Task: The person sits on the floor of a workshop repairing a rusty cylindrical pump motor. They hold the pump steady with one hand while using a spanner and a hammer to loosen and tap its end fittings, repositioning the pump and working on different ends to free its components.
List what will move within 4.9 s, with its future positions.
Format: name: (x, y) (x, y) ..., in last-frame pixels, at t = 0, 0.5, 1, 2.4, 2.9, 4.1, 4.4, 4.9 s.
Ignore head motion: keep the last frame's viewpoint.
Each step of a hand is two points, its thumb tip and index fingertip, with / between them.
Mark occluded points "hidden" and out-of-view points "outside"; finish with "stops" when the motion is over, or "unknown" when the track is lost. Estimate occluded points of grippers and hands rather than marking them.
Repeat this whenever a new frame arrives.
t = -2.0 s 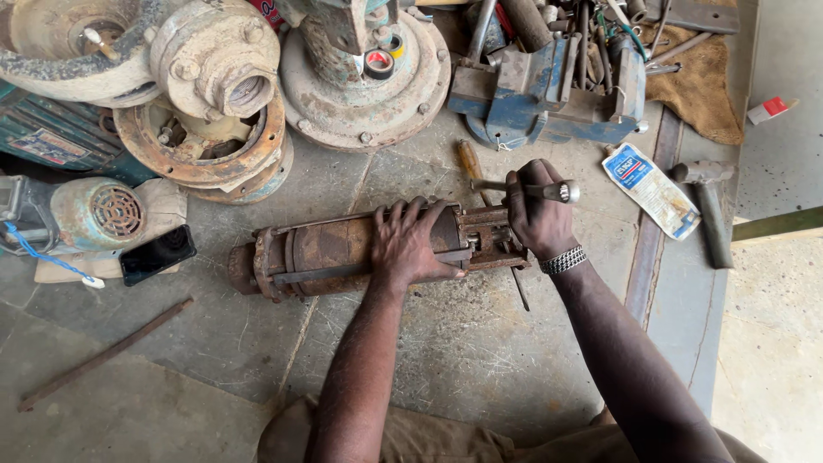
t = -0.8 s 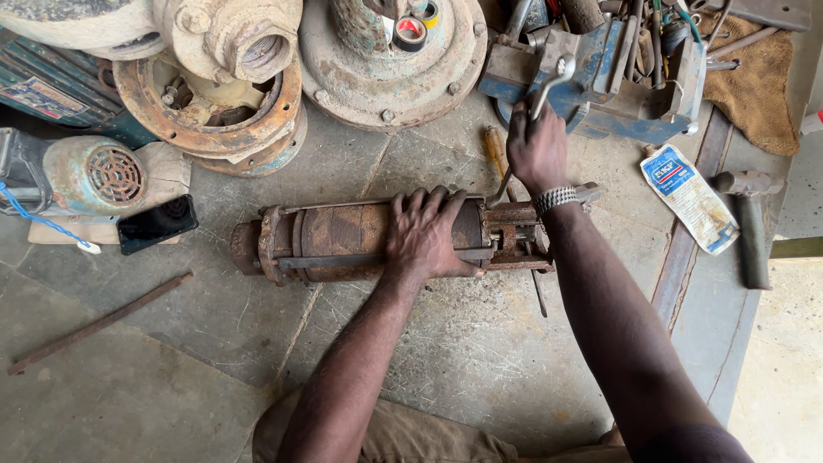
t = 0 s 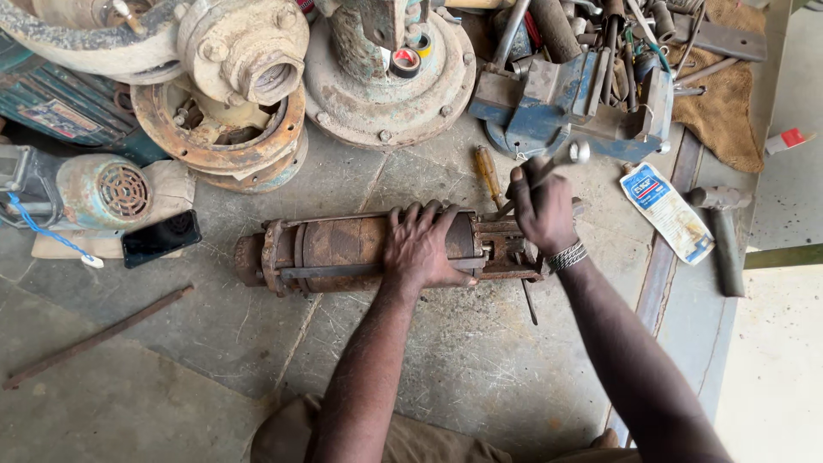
silver ring spanner: (540, 177) (533, 176) (533, 127) (535, 197) (525, 161) (528, 160) (498, 145) (561, 195)
right hand: (522, 167)/(521, 182) (512, 150)/(507, 163) (513, 109)/(520, 140) (520, 177)/(514, 199) (506, 141)/(498, 167) (510, 148)/(501, 178) (486, 123)/(490, 149) (557, 187)/(574, 201)

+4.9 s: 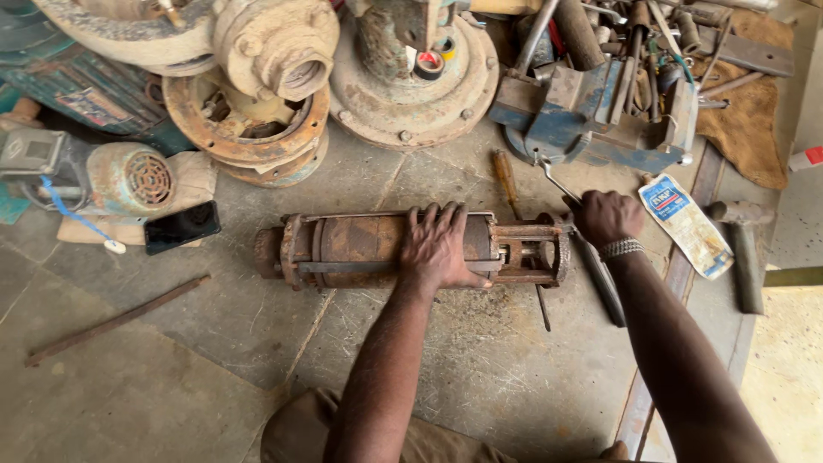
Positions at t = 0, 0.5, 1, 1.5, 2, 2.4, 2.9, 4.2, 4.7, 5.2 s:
rusty cylindrical pump: (400, 250) (403, 248) (400, 250) (400, 250) (400, 256) (398, 255) (397, 257) (398, 281) stops
silver ring spanner: (579, 203) (604, 229) stops
hammer with dark metal handle: (597, 273) (593, 259) (629, 190) (580, 209) (535, 225) outside (575, 220) (535, 292) (675, 291) (558, 274)
left hand: (485, 291)/(459, 201) (486, 291)/(461, 202) (485, 290)/(458, 196) (483, 289)/(463, 202) (482, 298)/(460, 215) (479, 298)/(462, 208) (480, 301)/(460, 205) (483, 326)/(458, 249) stops
right hand: (575, 194)/(592, 210) (581, 274)/(604, 264) (638, 213)/(619, 211) (596, 215)/(584, 220) (570, 223)/(561, 216) outside/(784, 126) (596, 237)/(581, 246) (571, 308)/(558, 298) (648, 304)/(647, 259) (613, 289)/(592, 271)

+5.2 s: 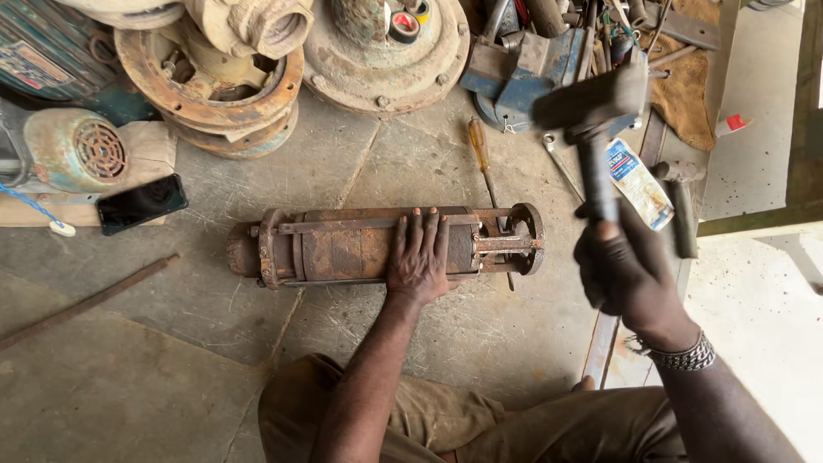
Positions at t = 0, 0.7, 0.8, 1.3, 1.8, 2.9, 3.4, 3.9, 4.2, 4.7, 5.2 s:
rusty cylindrical pump: (382, 244) (381, 246) (382, 246) (381, 246) (380, 247) (376, 219) stops
silver ring spanner: (572, 185) (572, 185) (572, 185) (572, 185) (572, 185) (585, 178) (611, 141) (572, 153) (578, 154) (566, 169) (535, 170)
hammer with dark metal handle: (597, 174) (706, 168) (553, 239) (693, 202) (624, 228) (611, 197) stops
left hand: (462, 290)/(440, 215) (464, 286)/(440, 218) (464, 284)/(439, 217) (465, 286)/(439, 219) (464, 287)/(435, 216) (453, 255)/(431, 177) stops
right hand: (594, 226)/(572, 215) (621, 216)/(598, 205) (562, 242)/(549, 238) (597, 234)/(578, 231) (583, 247)/(591, 253) (568, 207)/(580, 188) (587, 171)/(596, 168) (539, 155)/(523, 152) (553, 157)/(536, 155) (515, 167)/(528, 170) (496, 160)/(504, 184)

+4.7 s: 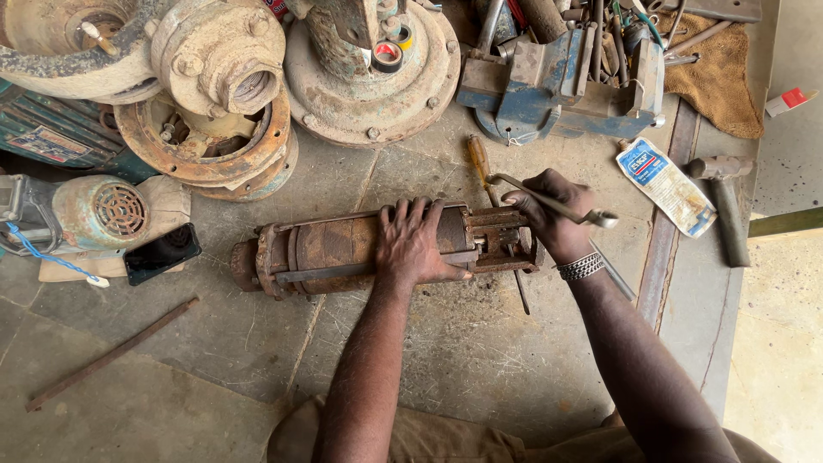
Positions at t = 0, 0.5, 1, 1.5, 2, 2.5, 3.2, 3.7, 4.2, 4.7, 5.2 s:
silver ring spanner: (550, 202) (512, 204) (489, 188) (495, 190) (499, 140) (517, 124) (497, 154) (484, 127) (514, 149) (485, 190) (493, 160)
right hand: (511, 191)/(527, 191) (489, 185)/(505, 206) (481, 173)/(490, 191) (488, 169)/(491, 192) (483, 130)/(494, 159) (503, 116)/(512, 149) (485, 147)/(503, 165) (482, 125)/(492, 145) (497, 130)/(500, 151) (486, 160)/(487, 179) (492, 137)/(490, 161)

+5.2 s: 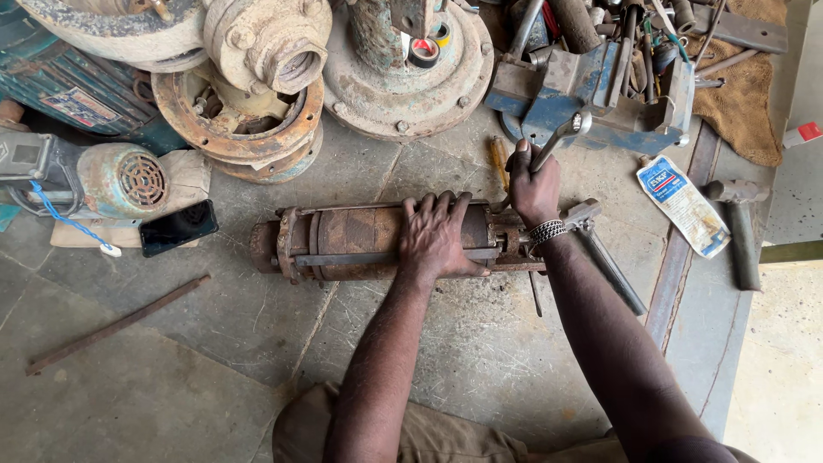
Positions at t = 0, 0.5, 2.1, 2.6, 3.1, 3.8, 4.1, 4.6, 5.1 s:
silver ring spanner: (539, 158) (526, 171) (524, 130) hidden hidden (645, 198) (632, 287) (576, 310) (554, 305)
left hand: (481, 280)/(463, 192) (488, 277)/(464, 185) (483, 277)/(453, 193) (486, 280)/(457, 197) (480, 277)/(450, 192) (479, 276)/(448, 193) (484, 272)/(461, 188) (468, 263)/(446, 196) (462, 224)/(439, 191)
right hand: (522, 140)/(516, 164) (563, 77)/(591, 60) (501, 61)/(511, 62) unknown

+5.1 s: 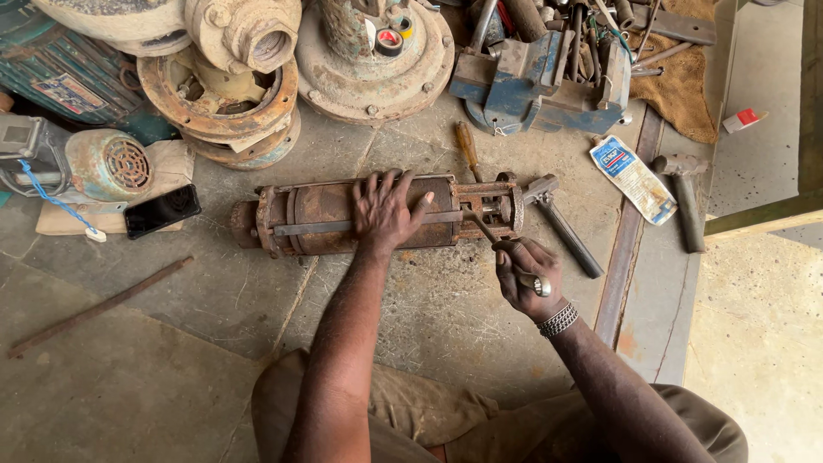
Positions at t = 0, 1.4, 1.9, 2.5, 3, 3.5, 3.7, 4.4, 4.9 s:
silver ring spanner: (505, 251) (494, 262) (486, 144) (505, 254) (493, 275) (496, 272) (517, 243) (607, 210) (585, 220)
left hand: (429, 197)/(408, 170) (434, 201)/(412, 169) (433, 203)/(410, 171) (428, 195)/(410, 171) (430, 195)/(410, 171) (430, 198)/(410, 172) (430, 200)/(411, 174) (432, 218)/(410, 175) (410, 226)/(371, 175)
right hand: (501, 246)/(499, 246) (487, 254)/(493, 261) (477, 108)/(485, 135) (497, 244)/(501, 253) (482, 276)/(489, 275) (489, 259)/(500, 273) (498, 214)/(503, 240) (617, 176)/(592, 204) (577, 217)/(590, 198)

